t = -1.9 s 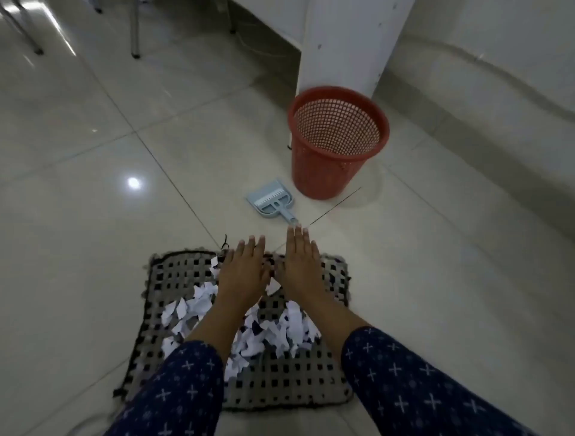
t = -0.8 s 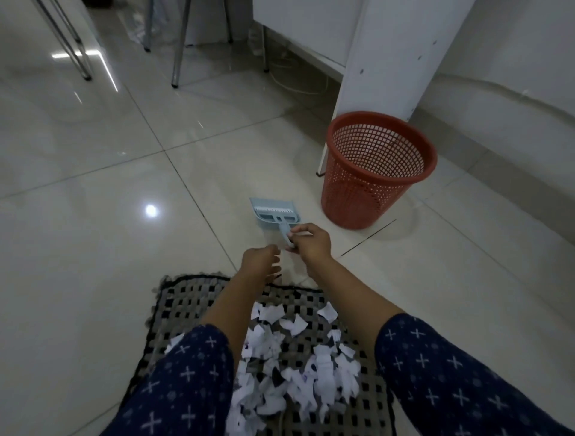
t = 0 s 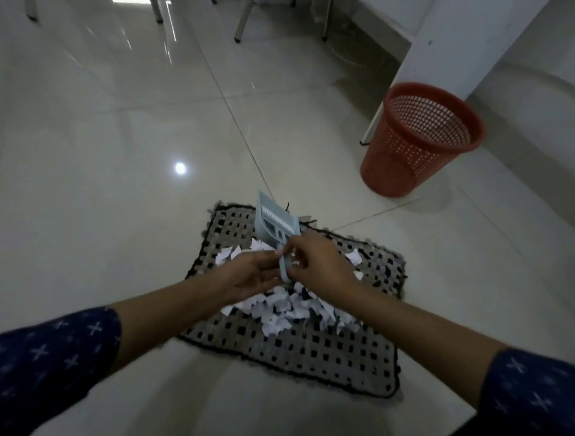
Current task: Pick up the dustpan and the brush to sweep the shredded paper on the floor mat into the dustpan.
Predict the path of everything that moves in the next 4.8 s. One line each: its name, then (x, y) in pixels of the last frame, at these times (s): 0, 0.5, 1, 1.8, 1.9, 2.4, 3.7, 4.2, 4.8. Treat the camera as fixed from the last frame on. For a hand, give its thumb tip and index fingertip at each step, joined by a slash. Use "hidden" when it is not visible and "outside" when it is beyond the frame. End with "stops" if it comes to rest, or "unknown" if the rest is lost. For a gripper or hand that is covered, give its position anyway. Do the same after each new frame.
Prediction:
light blue dustpan: (272, 224) (243, 240) (237, 244) (225, 270) (225, 271) (230, 268) (164, 284) (175, 295) (193, 296)
small light blue hand brush: (279, 227) (257, 244) (260, 245) (322, 245) (320, 246) (326, 247) (234, 232) (243, 274) (274, 250)
shredded white paper: (287, 304) (287, 304) (287, 304) (287, 304) (287, 304) (298, 284) (277, 291) (284, 296) (282, 293)
left hand: (281, 253)/(291, 253) (248, 262)/(255, 265) (224, 266)/(235, 274) (196, 287)/(200, 277) (197, 290)/(202, 275) (188, 278)/(200, 271) (114, 297)/(129, 287) (126, 305)/(141, 295) (148, 309)/(161, 301)
right hand: (288, 266)/(282, 255) (283, 263)/(276, 258) (284, 252)/(285, 251) (334, 232)/(336, 229) (328, 233)/(331, 230) (328, 231)/(327, 236) (241, 228)/(234, 225) (257, 261)/(248, 260) (278, 246)/(279, 251)

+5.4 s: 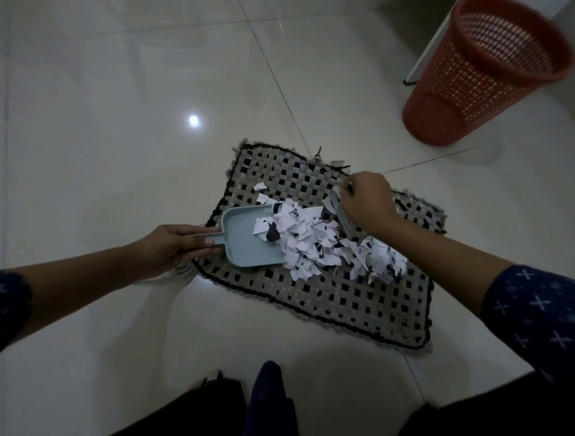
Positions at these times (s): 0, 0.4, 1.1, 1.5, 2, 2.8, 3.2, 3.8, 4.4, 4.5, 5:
light blue dustpan: (249, 236) (259, 236) (260, 236) (260, 238) (259, 238) (228, 236) (207, 240) (209, 242) (209, 240) stops
small light blue hand brush: (338, 209) (303, 206) (312, 193) (292, 214) (274, 188) (261, 176) (271, 208) (275, 266) (306, 201) (334, 207) (333, 222)
shredded white paper: (310, 241) (298, 236) (293, 236) (287, 235) (290, 238) (281, 238) (278, 242) (256, 240) (275, 234) stops
left hand: (209, 247)/(221, 236) (219, 243)/(231, 233) (217, 228)/(230, 228) (215, 231)/(231, 229) (215, 231)/(229, 230) (178, 235)/(197, 235) (154, 236)/(174, 235) (157, 235)/(177, 234) (158, 231)/(175, 232) (159, 230)/(177, 233) (156, 227)/(174, 230)
right hand: (345, 187)/(348, 199) (313, 192)/(314, 202) (326, 170)/(325, 180) (303, 190)/(304, 203) (286, 188)/(279, 182) (277, 177)/(268, 175) (285, 197)/(279, 196) (274, 238)/(275, 240) (326, 178)/(325, 180) (349, 181)/(347, 186) (337, 197)/(340, 211)

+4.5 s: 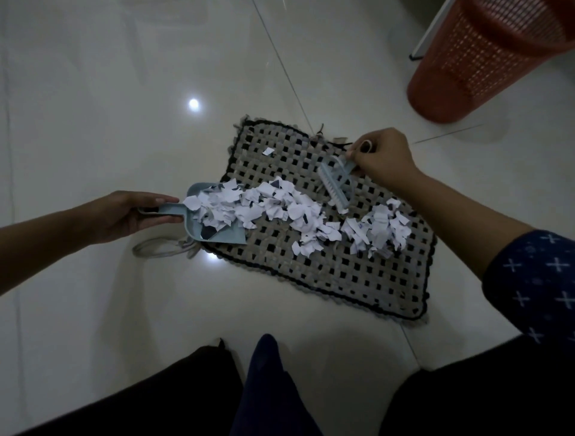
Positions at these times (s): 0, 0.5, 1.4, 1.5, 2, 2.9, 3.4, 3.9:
light blue dustpan: (213, 215) (212, 211) (217, 202) (221, 202) (242, 197) (308, 204) (317, 211) (318, 207)
small light blue hand brush: (335, 182) (334, 197) (302, 171) (302, 174) (273, 186) (427, 200) (379, 218) (356, 198)
shredded white paper: (283, 209) (281, 208) (253, 202) (254, 202) (248, 197) (322, 212) (332, 218) (326, 214)
left hand: (163, 204)/(181, 207) (160, 201)/(177, 204) (167, 188)/(184, 191) (173, 190)/(188, 192) (197, 191)/(211, 191) (270, 191)/(282, 192) (280, 196)/(292, 199) (281, 193)/(293, 195)
right hand: (351, 155)/(349, 160) (339, 171)/(341, 185) (313, 142)/(314, 154) (310, 148)/(312, 160) (282, 162)/(286, 174) (447, 183)/(439, 189) (401, 201)/(397, 217) (378, 178)/(372, 186)

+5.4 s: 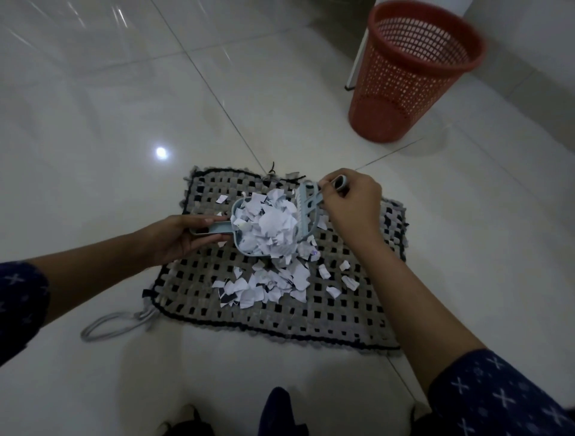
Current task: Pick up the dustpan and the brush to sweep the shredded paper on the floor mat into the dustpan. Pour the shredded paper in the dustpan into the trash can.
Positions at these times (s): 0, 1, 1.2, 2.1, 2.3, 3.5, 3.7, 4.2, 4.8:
light blue dustpan: (261, 229) (251, 220) (254, 223) (256, 221) (264, 191) (431, 9) (425, 18) (423, 4) outside
small light blue hand brush: (308, 207) (294, 206) (293, 208) (309, 195) (318, 173) outside (458, 9) (470, 9) outside
shredded white paper: (268, 225) (260, 215) (262, 217) (269, 218) (271, 191) (420, 15) (409, 33) (396, 82) (276, 275)
left hand: (211, 226)/(228, 223) (200, 222)/(217, 215) (204, 227)/(221, 221) (205, 216)/(222, 212) (213, 186)/(231, 183) outside (401, 2)/(403, 1) (407, 11)/outside outside
right hand: (328, 182)/(321, 187) (304, 175)/(299, 181) (312, 179)/(306, 190) (324, 167)/(319, 172) (337, 139)/(332, 146) outside outside outside (517, 7)/(515, 9)

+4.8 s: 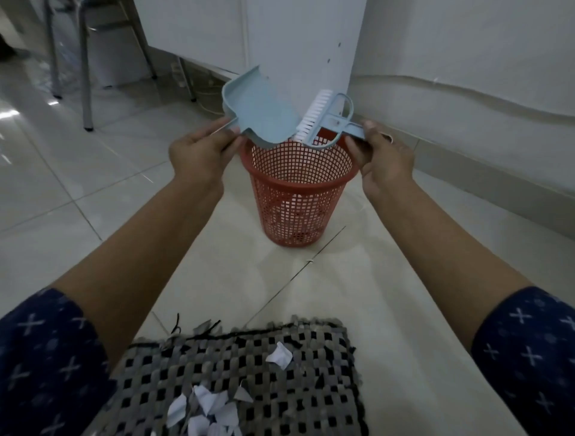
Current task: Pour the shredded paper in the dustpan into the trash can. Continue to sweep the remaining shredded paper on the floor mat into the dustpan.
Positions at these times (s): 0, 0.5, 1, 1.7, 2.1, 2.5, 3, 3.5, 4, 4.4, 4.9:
light blue dustpan: (258, 108) (220, 258) (264, 299) (267, 300) (247, 308) (162, 398) outside outside outside outside outside
small light blue hand brush: (325, 120) (309, 238) (313, 254) (298, 279) (290, 274) (288, 349) (206, 392) outside outside outside outside
shredded white paper: (208, 410) (208, 410) (208, 410) (208, 410) (208, 410) (208, 410) outside outside outside outside outside
left hand: (239, 137)/(234, 128) (183, 282)/(187, 279) (241, 313)/(239, 308) (244, 316)/(242, 311) (210, 333)/(213, 324) outside/(109, 419) outside outside outside outside outside
right hand: (361, 127)/(361, 129) (339, 215)/(337, 216) (319, 250)/(318, 251) (296, 262)/(293, 265) (295, 251)/(294, 254) (288, 327)/(286, 329) (203, 363)/(202, 364) (127, 412)/(129, 407) outside outside outside

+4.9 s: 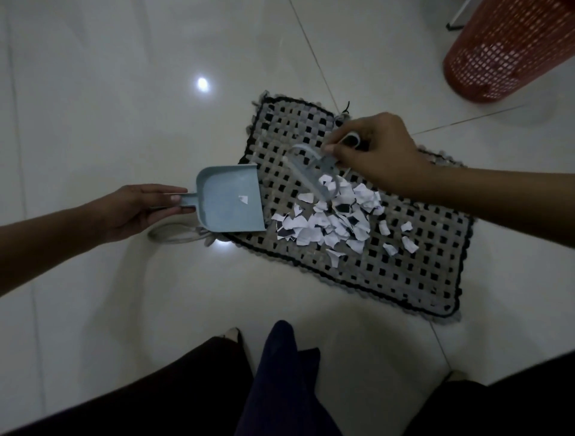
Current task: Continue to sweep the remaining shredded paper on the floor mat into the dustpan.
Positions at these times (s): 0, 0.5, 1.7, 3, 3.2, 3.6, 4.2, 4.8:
light blue dustpan: (228, 199) (239, 207) (295, 203) (300, 198) (299, 198) (292, 195) (280, 199) (286, 204)
small light blue hand brush: (311, 171) (328, 209) (448, 219) (366, 175) (342, 179) (342, 147) (325, 186) (364, 178)
shredded white paper: (331, 218) (337, 215) (349, 196) (331, 193) (313, 198) (302, 198) (292, 204) (293, 207)
left hand: (174, 203)/(188, 198) (185, 209)/(200, 203) (250, 207)/(264, 202) (255, 193)/(263, 195) (259, 191)/(268, 192) (248, 192)/(258, 194) (236, 199)/(245, 198) (243, 200)/(252, 199)
right hand: (327, 160)/(321, 161) (341, 183)/(338, 187) (473, 197)/(466, 198) (369, 150)/(363, 152) (345, 156)/(338, 157) (346, 130)/(341, 128) (345, 184)/(336, 182) (371, 175)/(373, 190)

